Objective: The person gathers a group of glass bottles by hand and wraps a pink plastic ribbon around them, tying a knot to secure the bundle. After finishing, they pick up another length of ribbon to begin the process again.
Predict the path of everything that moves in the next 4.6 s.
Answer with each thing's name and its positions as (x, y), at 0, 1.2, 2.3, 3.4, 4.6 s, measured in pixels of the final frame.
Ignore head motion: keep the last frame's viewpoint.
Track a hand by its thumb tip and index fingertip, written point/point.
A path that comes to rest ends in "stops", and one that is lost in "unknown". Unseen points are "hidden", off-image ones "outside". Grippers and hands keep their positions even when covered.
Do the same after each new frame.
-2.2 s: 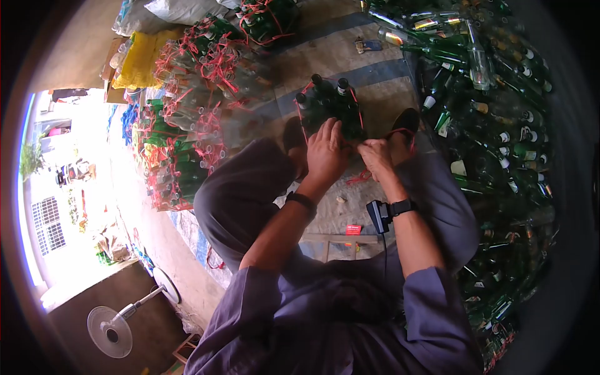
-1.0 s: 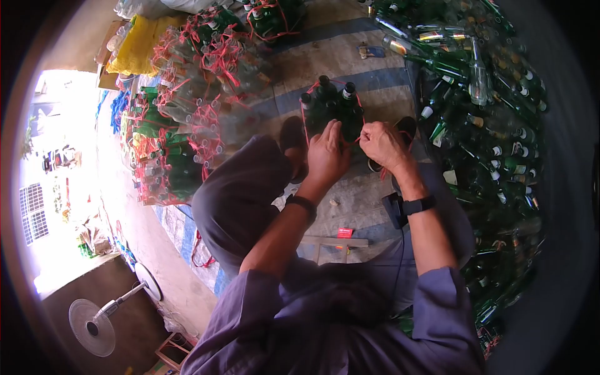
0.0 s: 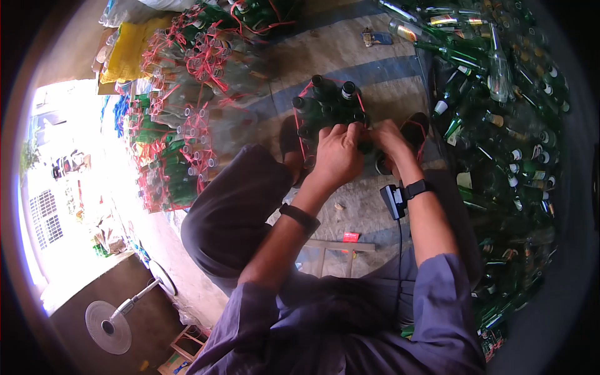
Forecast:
pink plastic ribbon: (366, 131) (352, 138) (372, 131) (376, 131) (352, 122)
left hand: (353, 147)/(363, 126) (325, 137)/(324, 134) (367, 165)/(380, 137) (357, 152)/(368, 138) (363, 153)/(365, 137)
right hand: (361, 132)/(366, 134) (363, 130)/(364, 135) (376, 121)/(380, 128) (386, 113)/(394, 118) (345, 101)/(349, 100)

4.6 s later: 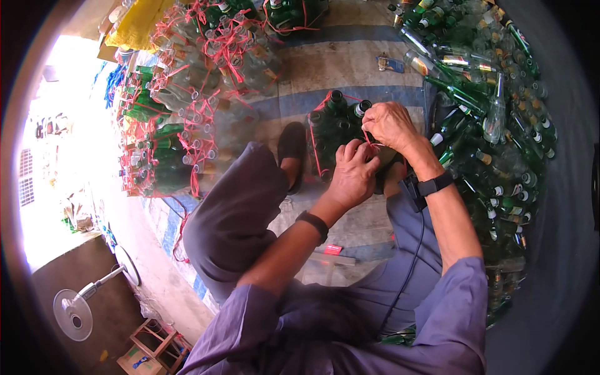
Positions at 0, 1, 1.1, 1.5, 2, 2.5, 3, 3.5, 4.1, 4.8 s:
bundle of green glass bottles: (339, 131) (343, 131) (342, 130) (343, 130) (347, 130) (356, 133) (362, 137) (368, 138) (353, 140) (352, 139)
pink plastic ribbon: (368, 142) (368, 142) (369, 143) (369, 140) (371, 130) (369, 124) (369, 125) (370, 125) (361, 127) (364, 127)
left hand: (373, 172)/(378, 157) (376, 175)/(375, 149) (375, 177)/(371, 150) (370, 177)/(378, 150) (368, 174)/(376, 149) (363, 141)/(367, 130) (364, 130)/(372, 125) (367, 135)/(372, 132) (338, 125)/(340, 124) (338, 124)/(340, 120)
right hand: (367, 121)/(369, 120) (363, 116)/(367, 115) (365, 112)/(367, 113) (373, 111)/(374, 112) (377, 116)/(381, 118) (364, 122)/(372, 127) (361, 125)/(367, 127) (363, 121)/(371, 128) (361, 121)/(371, 129) (377, 122)/(385, 131)

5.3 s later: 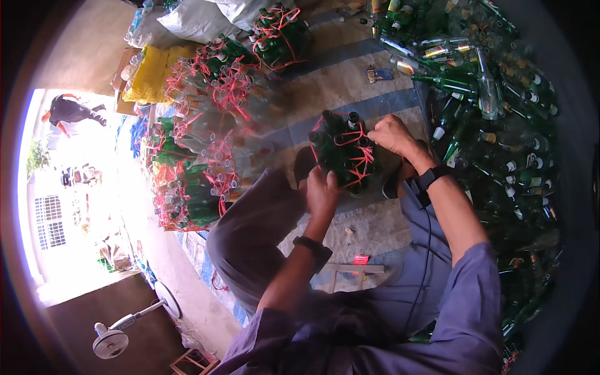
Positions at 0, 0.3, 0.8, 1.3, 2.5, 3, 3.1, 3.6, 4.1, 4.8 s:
bundle of green glass bottles: (343, 150) (341, 150) (345, 157) (349, 170) (352, 170) (352, 169) (353, 169) (352, 168) (351, 167) (344, 161)
pink plastic ribbon: (360, 139) (359, 139) (363, 152) (365, 181) (384, 186) (386, 183) (386, 182) (387, 180) (386, 177) (381, 157)
left hand: (333, 170)/(321, 163) (344, 178)/(327, 170) (327, 174)/(317, 164) (316, 164)/(311, 151) (370, 173)/(364, 158) (375, 180)/(364, 154) (374, 180)/(364, 154) (372, 176)/(365, 154) (370, 176)/(364, 154) (367, 174)/(362, 153)
right hand: (372, 133)/(379, 135) (373, 137)/(379, 139) (376, 155)/(382, 157) (372, 197)/(377, 201) (394, 187)/(399, 189) (396, 181)/(400, 183) (397, 180)/(401, 182) (401, 180)/(404, 180) (400, 178)/(409, 180) (390, 145)/(396, 149)

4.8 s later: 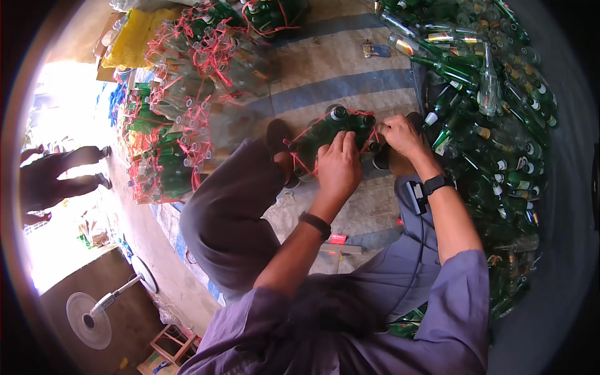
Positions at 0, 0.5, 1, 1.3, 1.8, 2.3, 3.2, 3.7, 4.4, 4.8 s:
bundle of green glass bottles: (331, 137) (331, 136) (334, 137) (337, 139) (343, 141) (340, 141) (333, 154) (327, 164) (332, 156) (332, 151)
pink plastic ribbon: (371, 137) (373, 137) (372, 135) (372, 134) (362, 138) (366, 138) (361, 164) (332, 200) (326, 194) (319, 189)
left hand: (355, 153)/(352, 130) (365, 149)/(372, 135) (369, 137)/(368, 133) (367, 140)/(366, 137) (339, 134)/(339, 134) (338, 142)/(336, 138) (302, 162)/(294, 162) (296, 135)/(292, 129) (310, 142)/(307, 141) (298, 135)/(300, 127)
right hand: (382, 124)/(388, 129) (372, 133)/(375, 134) (365, 134)/(376, 135) (367, 130)/(377, 133) (372, 127)/(378, 132) (382, 131)/(388, 136) (374, 166)/(381, 169) (333, 216)/(339, 219) (323, 215)/(329, 219) (315, 209)/(320, 212)

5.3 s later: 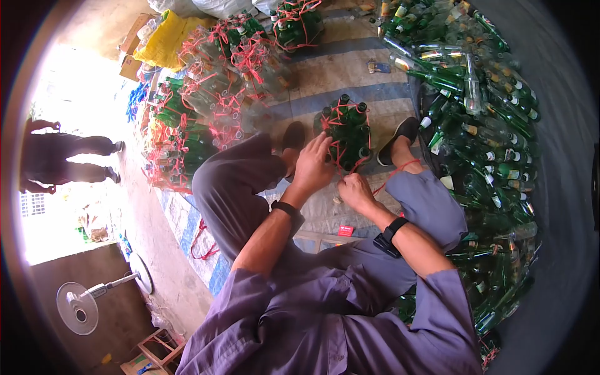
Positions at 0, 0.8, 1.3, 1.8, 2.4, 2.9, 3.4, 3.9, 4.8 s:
pink plastic ribbon: (338, 163) (352, 172) (352, 174) (351, 174) (356, 161) (358, 162) (362, 161) (359, 165) (358, 160)
left hand: (332, 161)/(330, 135) (343, 154)/(348, 135) (340, 158)/(347, 134) (343, 150)/(347, 136) (341, 155)/(344, 136) (344, 155)/(346, 135) (351, 158)/(363, 144) (350, 162)/(365, 140) (346, 151)/(350, 145)
right hand: (341, 180)/(345, 184) (349, 178)/(351, 183) (344, 182)/(346, 188) (346, 186)/(346, 192) (366, 158)/(368, 165) (365, 157)/(366, 164) (361, 157)/(364, 163) (359, 159)/(359, 163) (359, 158)/(358, 162)

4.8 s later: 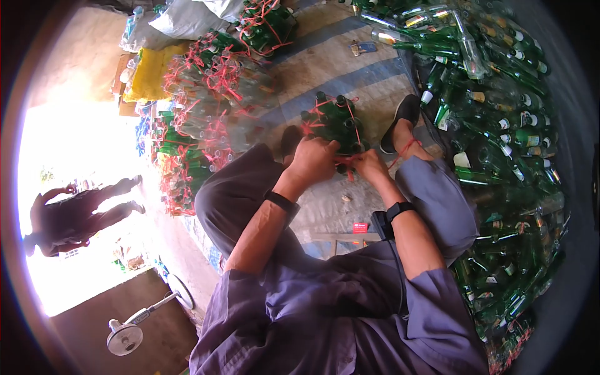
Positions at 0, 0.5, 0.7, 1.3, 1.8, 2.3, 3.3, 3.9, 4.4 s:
left hand: (331, 156)/(335, 148) (323, 139)/(323, 138) (323, 136)/(324, 136) (324, 137)/(326, 135) (321, 138)/(322, 136) (322, 134)/(321, 134) (352, 161)/(327, 133) (340, 154)/(330, 137) (335, 158)/(331, 139)
right hand: (351, 158)/(352, 161) (353, 157)/(354, 160) (353, 157)/(354, 159) (352, 156)/(353, 160) (356, 157)/(360, 161) (354, 159)/(356, 165) (361, 159)/(366, 161) (362, 165)/(366, 167) (357, 174)/(362, 176)

